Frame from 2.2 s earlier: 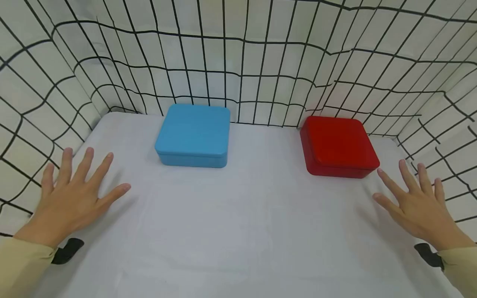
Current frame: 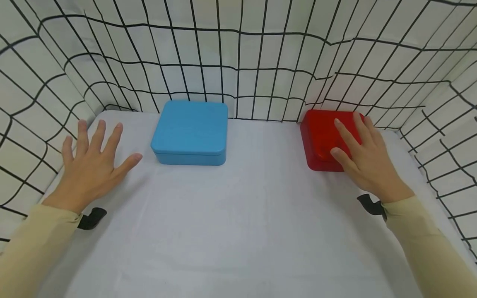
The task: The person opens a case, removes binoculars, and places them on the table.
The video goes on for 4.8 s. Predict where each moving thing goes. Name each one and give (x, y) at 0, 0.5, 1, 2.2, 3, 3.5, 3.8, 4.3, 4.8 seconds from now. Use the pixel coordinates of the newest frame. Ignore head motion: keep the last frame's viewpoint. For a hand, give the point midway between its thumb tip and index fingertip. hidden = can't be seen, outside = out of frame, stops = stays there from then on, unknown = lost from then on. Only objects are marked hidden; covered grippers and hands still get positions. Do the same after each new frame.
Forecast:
left hand: (122, 141) (126, 135) (126, 129) (132, 119) (142, 116) (151, 115) (152, 115) (155, 122) unknown
right hand: (324, 136) (305, 130) (283, 124) (246, 118) (232, 115) (228, 114) (225, 115) (217, 124) (216, 126)

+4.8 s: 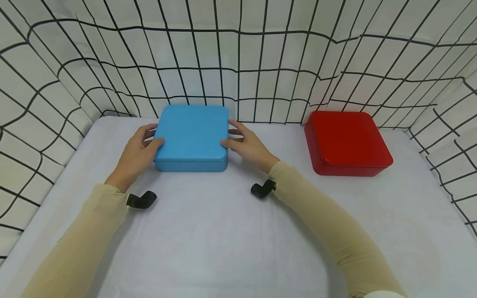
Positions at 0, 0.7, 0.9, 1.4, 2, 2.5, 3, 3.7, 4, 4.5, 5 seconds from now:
blue case lid: (192, 132) (192, 132) (192, 132) (191, 133) (191, 138) (190, 143) (188, 149) (187, 160) (187, 162) (186, 166) (186, 170)
blue case base: (193, 146) (192, 146) (193, 145) (192, 147) (192, 151) (192, 157) (190, 163) (188, 173) (188, 175) (188, 179) (187, 183)

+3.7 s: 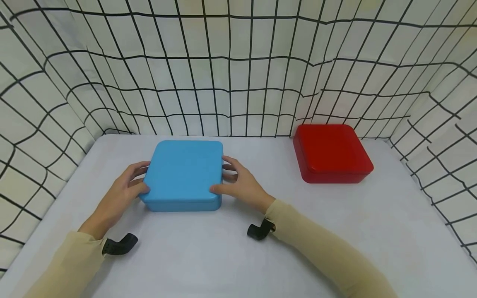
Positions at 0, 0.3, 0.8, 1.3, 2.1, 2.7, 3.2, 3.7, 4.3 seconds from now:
blue case lid: (183, 171) (183, 173) (183, 176) (182, 179) (181, 187) (180, 193) (179, 197) (179, 198) (180, 201)
blue case base: (185, 182) (185, 185) (184, 188) (184, 191) (182, 199) (182, 205) (181, 208) (180, 210) (182, 212)
left hand: (141, 172) (141, 174) (140, 177) (140, 180) (137, 187) (136, 193) (136, 197) stops

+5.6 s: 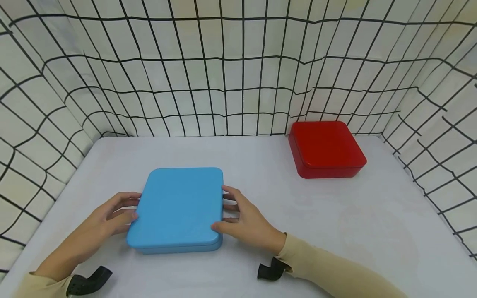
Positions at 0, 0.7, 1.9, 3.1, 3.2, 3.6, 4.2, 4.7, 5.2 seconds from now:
left hand: (133, 200) (139, 187) stops
right hand: (208, 203) (213, 199) (213, 194) (218, 193) (217, 194) (216, 197) (214, 199) stops

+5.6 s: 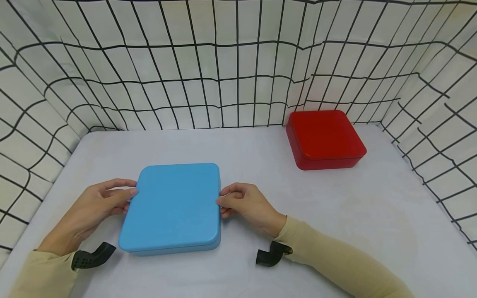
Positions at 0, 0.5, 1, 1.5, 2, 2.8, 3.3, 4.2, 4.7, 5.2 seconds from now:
right hand: (210, 198) (210, 198) (210, 198) (210, 198) (210, 198) (210, 198) (212, 196) (212, 192) (213, 190) (212, 187)

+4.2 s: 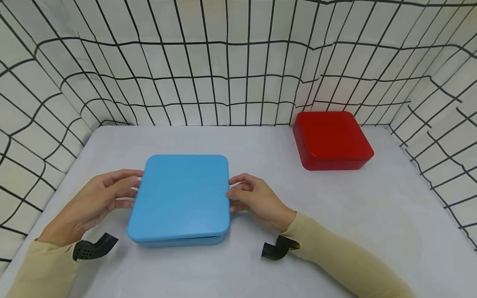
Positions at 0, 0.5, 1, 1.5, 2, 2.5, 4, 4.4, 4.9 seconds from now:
blue case lid: (183, 195) (184, 194) (183, 192) (184, 184) (183, 177) (184, 168) (186, 148) (186, 142) (188, 135)
left hand: (134, 178) (136, 181) (134, 178) (136, 172) (136, 165) (136, 157) (142, 137) (142, 131) (146, 123)
right hand: (219, 189) (220, 187) (219, 183) (220, 175) (219, 167) (218, 159) (218, 143) (217, 139) (218, 132)

